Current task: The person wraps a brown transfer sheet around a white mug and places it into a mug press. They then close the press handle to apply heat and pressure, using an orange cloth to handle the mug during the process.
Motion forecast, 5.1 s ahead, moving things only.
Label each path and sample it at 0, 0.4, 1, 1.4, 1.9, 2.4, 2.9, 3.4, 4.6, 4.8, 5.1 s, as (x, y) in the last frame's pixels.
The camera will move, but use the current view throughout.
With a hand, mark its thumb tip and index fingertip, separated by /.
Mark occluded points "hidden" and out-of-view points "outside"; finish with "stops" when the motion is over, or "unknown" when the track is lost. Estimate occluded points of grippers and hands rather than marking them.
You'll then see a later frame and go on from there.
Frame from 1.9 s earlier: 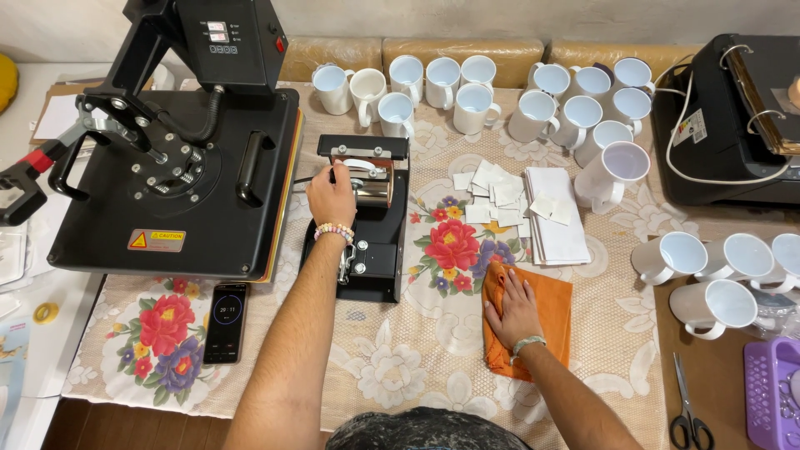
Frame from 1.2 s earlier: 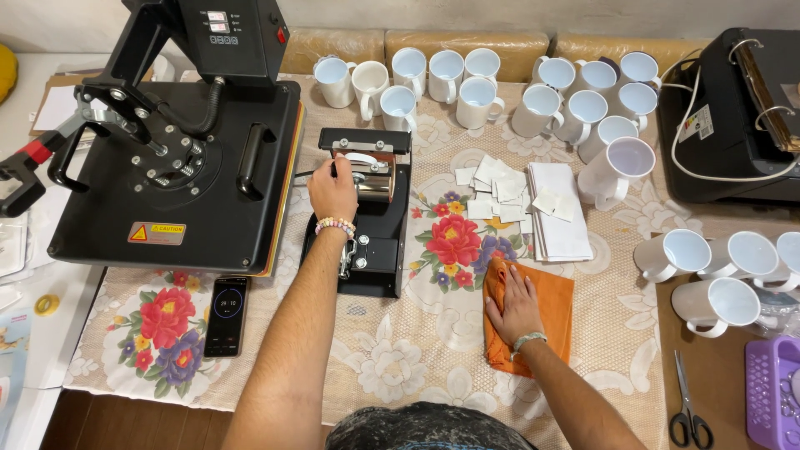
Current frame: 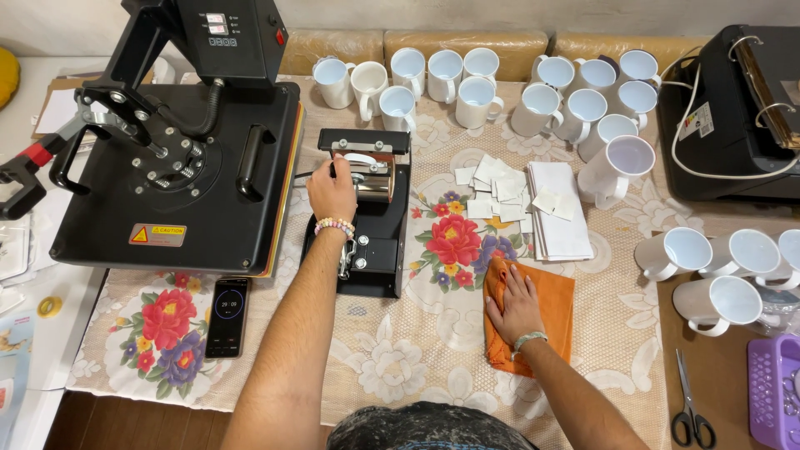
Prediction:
orange cloth: (530, 318) (530, 318) (530, 318) (530, 318) (530, 318) (530, 318) (530, 318) (532, 314) (402, 246) stops
right hand: (485, 297)/(498, 277) (486, 298)/(502, 268) (486, 297)/(498, 278) (489, 295)/(495, 279) (487, 295)/(496, 276) (487, 295)/(496, 274) (489, 296)/(497, 268) (512, 290)/(509, 295) (385, 204)/(403, 215) (388, 220)/(410, 220) (392, 223)/(409, 225)

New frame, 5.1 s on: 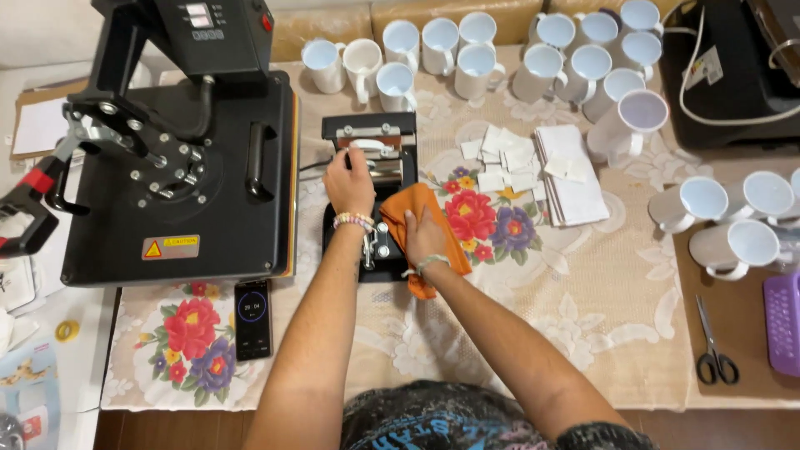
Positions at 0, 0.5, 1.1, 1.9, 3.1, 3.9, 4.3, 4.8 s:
left hand: (356, 145)/(361, 155) (315, 333)/(250, 343) (278, 359)/(228, 362) (264, 315)/(215, 312) (363, 140)/(360, 143) (360, 145)/(357, 160) (359, 145)/(356, 159) (389, 300)/(352, 277)

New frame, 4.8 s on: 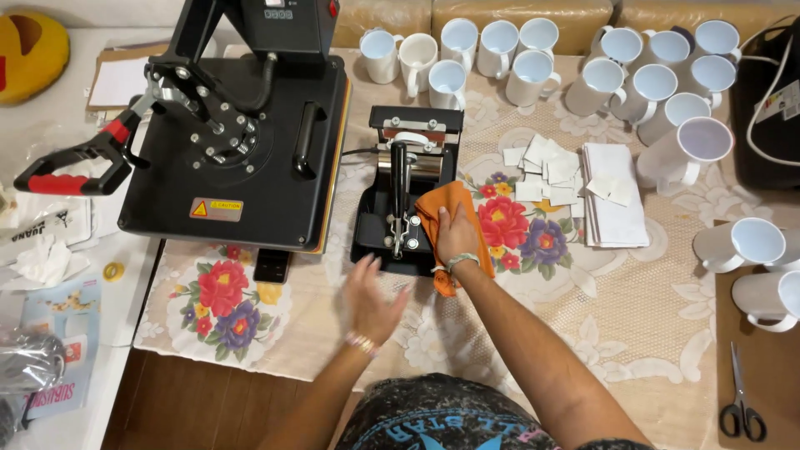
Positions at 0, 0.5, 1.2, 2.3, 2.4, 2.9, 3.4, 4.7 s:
orange cloth: (452, 233) (452, 234) (452, 234) (454, 237) (454, 242) (453, 250) stops
left hand: (413, 290)/(380, 261) (296, 282)/(252, 271) (298, 292)/(248, 283) (408, 129)/(406, 137) (408, 131)/(408, 138) (411, 133)/(409, 142) stops
right hand: (438, 206)/(458, 203) (438, 206)/(457, 203) (438, 206)/(457, 203) (441, 207)/(458, 207) (440, 214)/(458, 211) (441, 219)/(456, 225) (445, 212)/(456, 215) (443, 211)/(456, 212)

